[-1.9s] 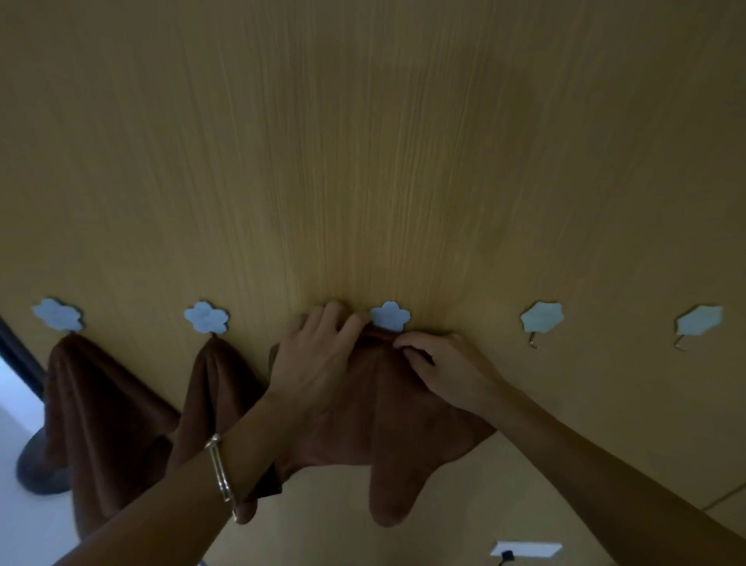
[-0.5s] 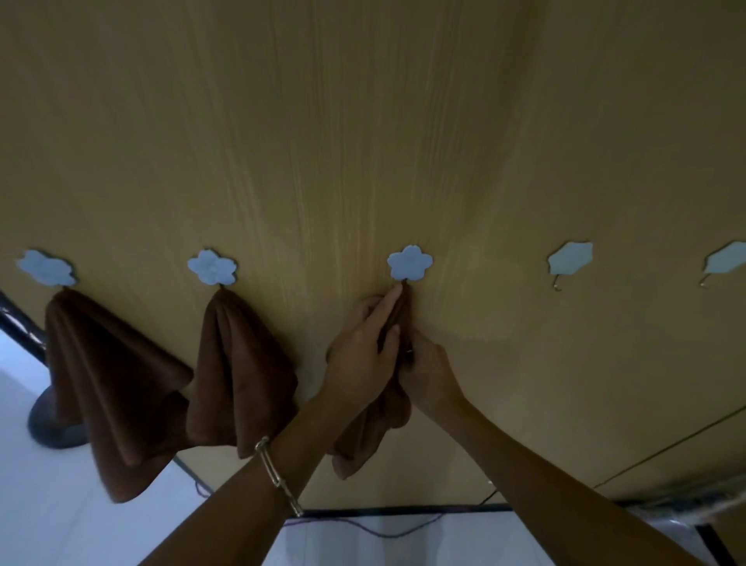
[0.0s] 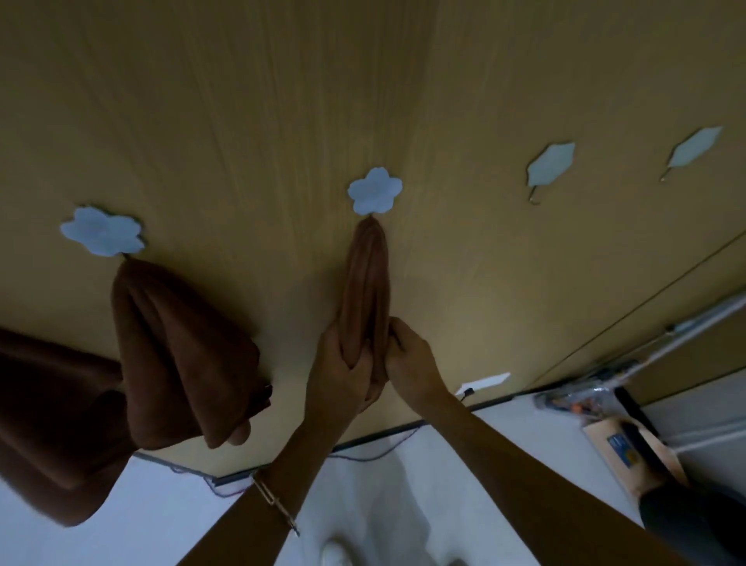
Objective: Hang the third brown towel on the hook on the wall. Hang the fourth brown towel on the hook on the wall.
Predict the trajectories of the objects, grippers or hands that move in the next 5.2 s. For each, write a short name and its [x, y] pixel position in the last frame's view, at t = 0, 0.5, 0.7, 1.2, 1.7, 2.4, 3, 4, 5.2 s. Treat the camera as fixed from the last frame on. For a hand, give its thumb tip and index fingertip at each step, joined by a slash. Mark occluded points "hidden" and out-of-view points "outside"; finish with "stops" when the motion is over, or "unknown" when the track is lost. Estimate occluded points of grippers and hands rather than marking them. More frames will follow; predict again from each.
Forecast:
brown towel: [366, 306] [388, 322] [388, 322] hidden hidden hidden hidden hidden hidden
left hand: [375, 343]/[357, 319] [462, 429]/[459, 426] [550, 498]/[548, 481] outside outside unknown
right hand: [382, 330]/[369, 336] [453, 408]/[443, 424] [561, 489]/[538, 499] outside unknown

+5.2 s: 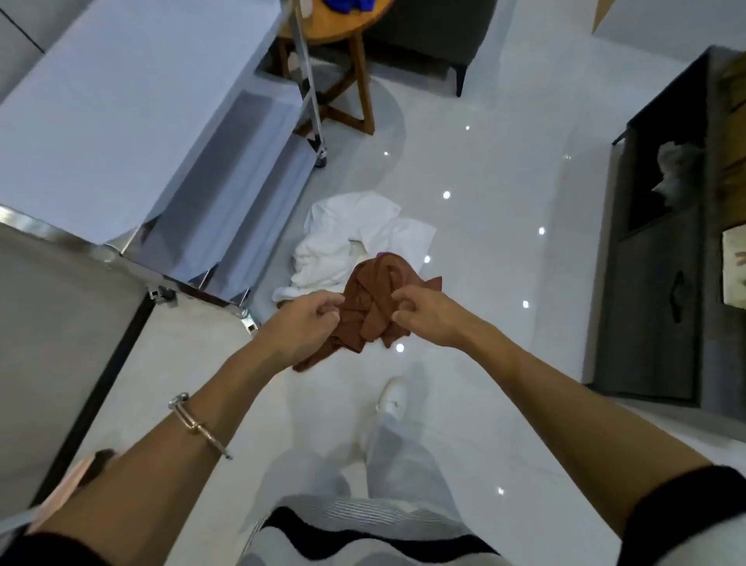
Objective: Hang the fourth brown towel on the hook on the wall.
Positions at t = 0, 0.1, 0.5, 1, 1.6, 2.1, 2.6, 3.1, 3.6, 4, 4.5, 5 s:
brown towel: [382, 294] [382, 294] [382, 294] [382, 294] [387, 290] [389, 271] [426, 146] outside outside [239, 29] [241, 64] [254, 95]
left hand: [336, 311]/[345, 296] [350, 305]/[357, 293] [361, 294]/[371, 290] [360, 307]/[368, 307] [344, 308]/[352, 307] [363, 264]/[369, 257] [393, 147]/[391, 99] outside outside outside [127, 42]/[104, 65] outside
right hand: [395, 312]/[390, 295] [398, 307]/[393, 296] [393, 307]/[393, 302] [380, 317]/[381, 321] [382, 302]/[388, 304] [392, 249]/[392, 251] [427, 53]/[422, 68] outside outside outside outside outside

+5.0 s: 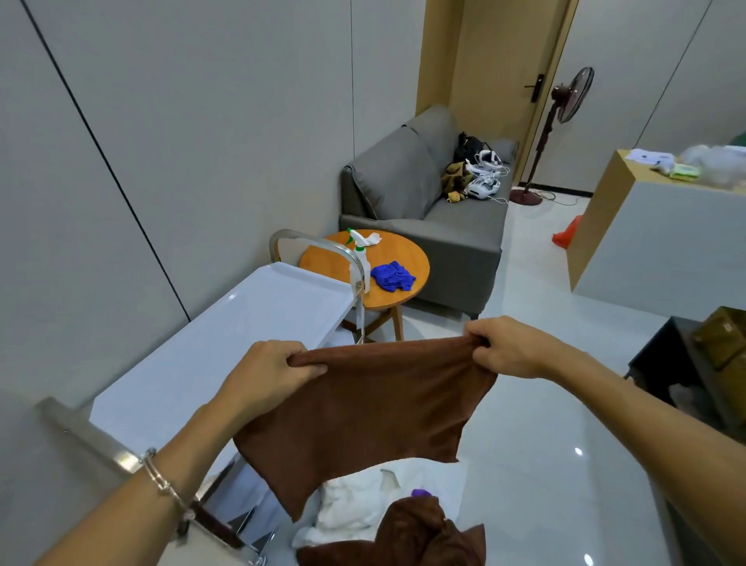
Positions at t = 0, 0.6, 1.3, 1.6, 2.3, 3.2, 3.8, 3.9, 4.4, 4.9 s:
brown towel: [367, 408] [506, 437] outside outside hidden hidden hidden hidden hidden hidden
left hand: [324, 359]/[307, 374] [452, 384]/[434, 400] outside unknown
right hand: [476, 349]/[470, 358] [535, 378]/[532, 383] [427, 448]/[413, 459] outside unknown

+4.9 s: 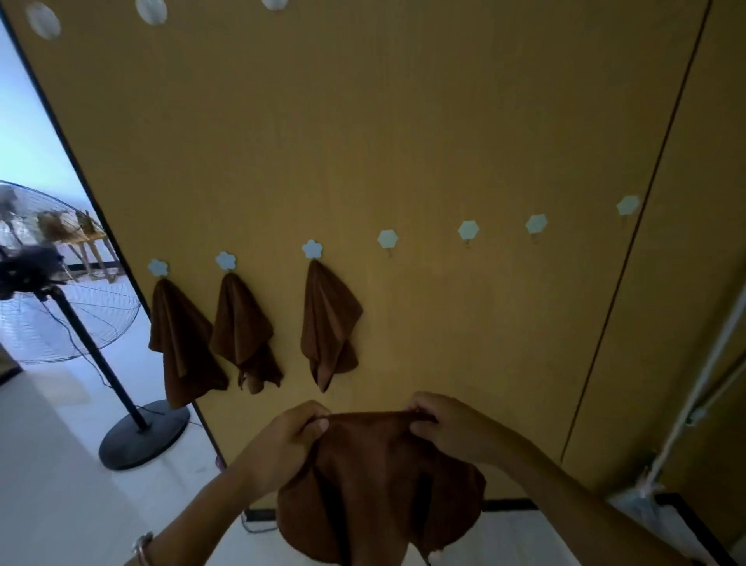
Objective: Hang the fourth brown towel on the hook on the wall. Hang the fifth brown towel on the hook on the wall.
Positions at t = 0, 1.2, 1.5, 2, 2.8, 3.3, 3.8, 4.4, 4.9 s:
brown towel: [379, 484] [423, 383] [418, 355] [409, 357] [418, 365] [388, 372] [363, 342] [390, 333] [390, 333]
left hand: [327, 414]/[334, 430] [382, 279]/[378, 287] [377, 250]/[369, 263] [382, 244]/[371, 256] [384, 260]/[377, 265] [388, 263]/[393, 247] [399, 322]/[393, 299] [339, 382]/[328, 360] outside
right hand: [406, 417]/[401, 421] [401, 291]/[407, 290] [398, 257]/[402, 252] [398, 252]/[395, 251] [398, 260]/[390, 257] [395, 275]/[385, 261] [397, 318]/[400, 291] [350, 371]/[334, 363] outside

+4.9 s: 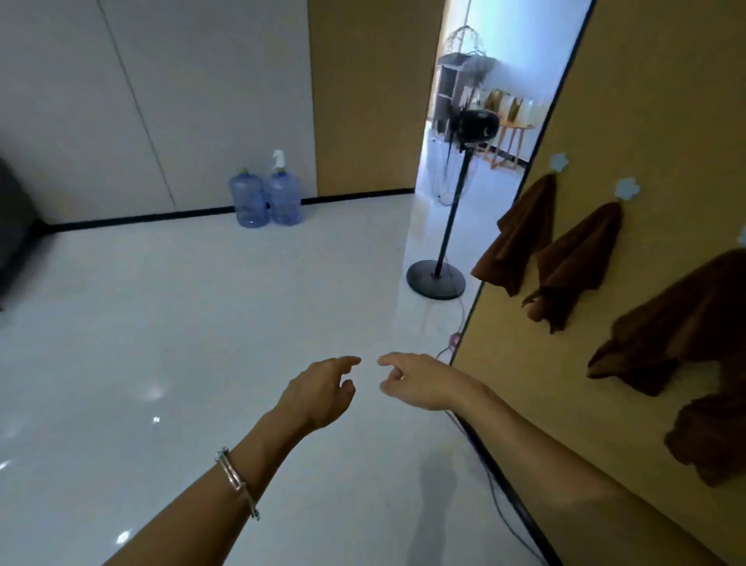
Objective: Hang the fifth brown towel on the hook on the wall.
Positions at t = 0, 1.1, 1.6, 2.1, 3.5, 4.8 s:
left hand: [350, 376]/[359, 351] outside outside outside unknown
right hand: [381, 380]/[376, 355] outside outside outside unknown

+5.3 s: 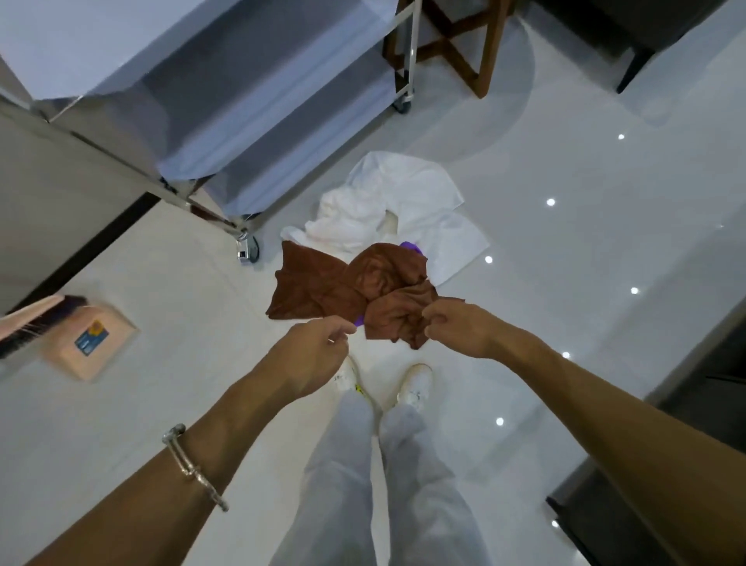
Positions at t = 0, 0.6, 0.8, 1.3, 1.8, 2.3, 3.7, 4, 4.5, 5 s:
brown towel: [386, 268] [386, 268] [386, 268] [377, 269] [373, 279] [364, 219] hidden hidden hidden hidden
left hand: [346, 335]/[356, 325] [372, 307]/[380, 297] [379, 308]/[385, 293] [361, 304]/[366, 290] [356, 298]/[361, 281] [342, 220]/[334, 176] unknown
right hand: [423, 320]/[421, 316] [405, 291]/[403, 295] [413, 288]/[413, 293] [395, 264]/[403, 248] [388, 278]/[386, 276] [375, 194]/[366, 182] unknown

